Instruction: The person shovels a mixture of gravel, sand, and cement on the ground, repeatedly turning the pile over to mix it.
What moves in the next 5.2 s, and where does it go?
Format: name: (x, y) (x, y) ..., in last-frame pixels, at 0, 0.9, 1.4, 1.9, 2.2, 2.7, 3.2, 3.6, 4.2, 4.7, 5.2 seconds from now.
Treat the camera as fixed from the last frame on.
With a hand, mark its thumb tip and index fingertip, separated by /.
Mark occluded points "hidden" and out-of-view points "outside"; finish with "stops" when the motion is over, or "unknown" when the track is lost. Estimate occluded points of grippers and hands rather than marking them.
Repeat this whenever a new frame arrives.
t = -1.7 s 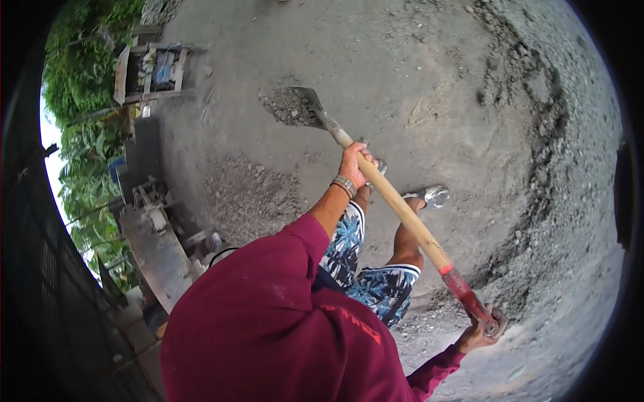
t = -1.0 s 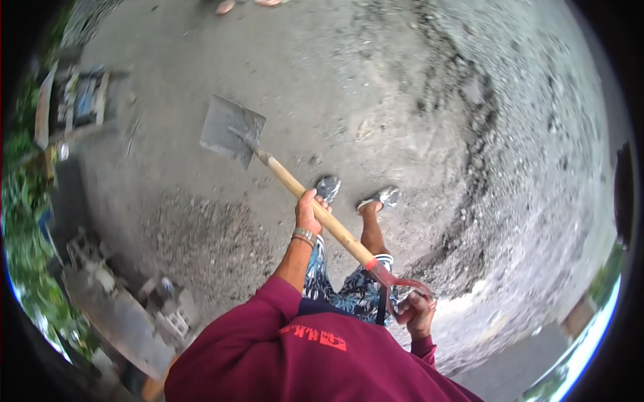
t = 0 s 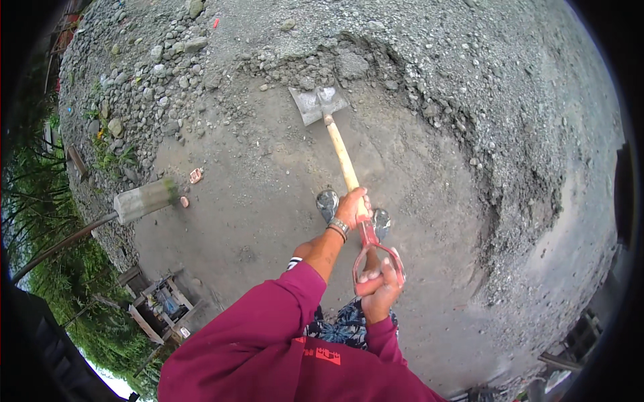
wooden shovel with red D-handle: (347, 169) (358, 147) (355, 152) (350, 177) (301, 286) (309, 295) (370, 221) (372, 192) (383, 155) (374, 159) (391, 181)
left hand: (368, 192)/(367, 195) (371, 170)/(370, 179) (357, 134)/(356, 138) (333, 157)/(331, 163) (275, 270)/(277, 277) (292, 281)/(297, 282) (381, 220)/(379, 223) (382, 211)/(380, 215) (395, 172)/(393, 177) (381, 151)/(378, 155) (383, 160)/(382, 164)
right hand: (392, 266)/(394, 255) (407, 234)/(409, 230) (410, 237)/(411, 238) (468, 231)/(472, 231) (386, 295)/(390, 285) (393, 309)/(396, 296) (404, 332)/(400, 332) (407, 297)/(406, 287) (428, 243)/(428, 239) (419, 252)/(420, 254) (476, 267)/(481, 267)

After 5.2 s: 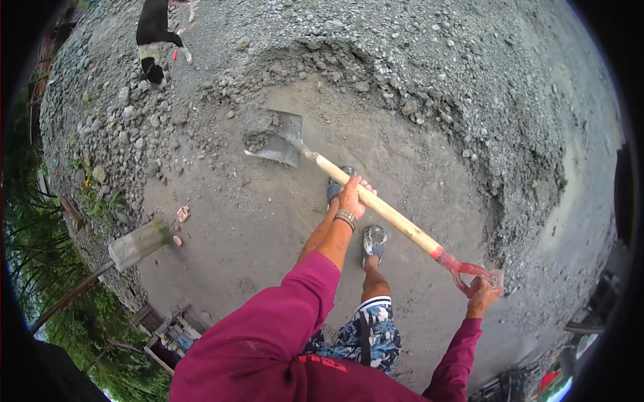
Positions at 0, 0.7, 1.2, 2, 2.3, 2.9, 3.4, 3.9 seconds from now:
wooden shovel with red D-handle: (370, 199) (298, 330) (288, 242) (251, 114) (263, 133) (295, 146) (298, 141) (249, 316)
left hand: (359, 175)/(358, 180) (278, 310)/(279, 312) (320, 232)/(321, 237) (287, 120)/(290, 125) (303, 150)/(305, 156) (301, 136)/(303, 143) (290, 127)/(293, 130) (237, 304)/(239, 310)
right hand: (481, 277)/(487, 275) (413, 330)/(423, 317) (365, 348)/(363, 336) (320, 136)/(318, 130) (336, 191)/(334, 195) (388, 213)/(391, 213) (433, 182)/(436, 184) (307, 311)/(309, 296)

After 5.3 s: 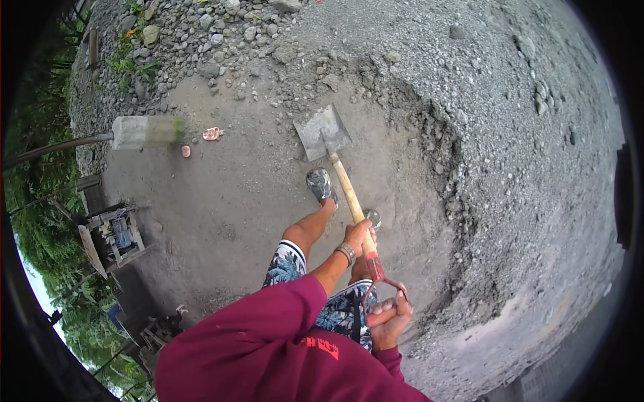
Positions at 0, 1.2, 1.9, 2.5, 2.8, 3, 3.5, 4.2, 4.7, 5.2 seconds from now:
wooden shovel with red D-handle: (354, 206) (357, 158) (357, 155) (289, 297) (332, 273) (365, 238) (377, 190) (376, 166) (386, 154) (365, 153)
left hand: (370, 221)/(369, 226) (370, 173)/(371, 178) (351, 137)/(349, 141) (249, 284)/(252, 289) (320, 251)/(320, 252) (362, 219)/(360, 222) (383, 201)/(382, 204) (389, 188)/(388, 191) (397, 168)/(397, 173) (366, 135)/(362, 142)
right hand: (403, 294)/(399, 284) (411, 232)/(408, 229) (432, 225)/(433, 225) (374, 287)/(381, 278) (418, 327)/(420, 315) (416, 328)/(411, 323) (413, 268)/(410, 261) (418, 250)/(417, 238) (426, 228)/(425, 220) (405, 242)/(405, 243)

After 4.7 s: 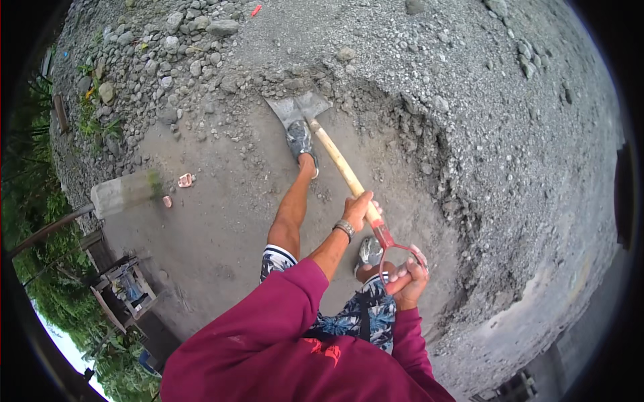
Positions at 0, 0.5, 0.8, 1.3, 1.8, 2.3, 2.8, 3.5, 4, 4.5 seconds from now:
wooden shovel with red D-handle: (352, 181) (335, 177) (341, 169) (326, 189) (263, 379) (256, 381) (243, 392) (222, 359) (148, 301) (103, 177)
left hand: (371, 192)/(372, 197) (333, 156)/(331, 163) (339, 150)/(338, 154) (312, 162)/(311, 165) (241, 348)/(243, 350) (249, 341)/(251, 340) (250, 324)/(257, 319) (224, 293)/(231, 289) (166, 243)/(173, 246) (118, 160)/(123, 161)
right hand: (412, 262)/(411, 251) (395, 270)/(397, 271) (406, 260)/(407, 259) (435, 278)/(439, 276) outside outside outside outside outside (85, 205)/(93, 201)

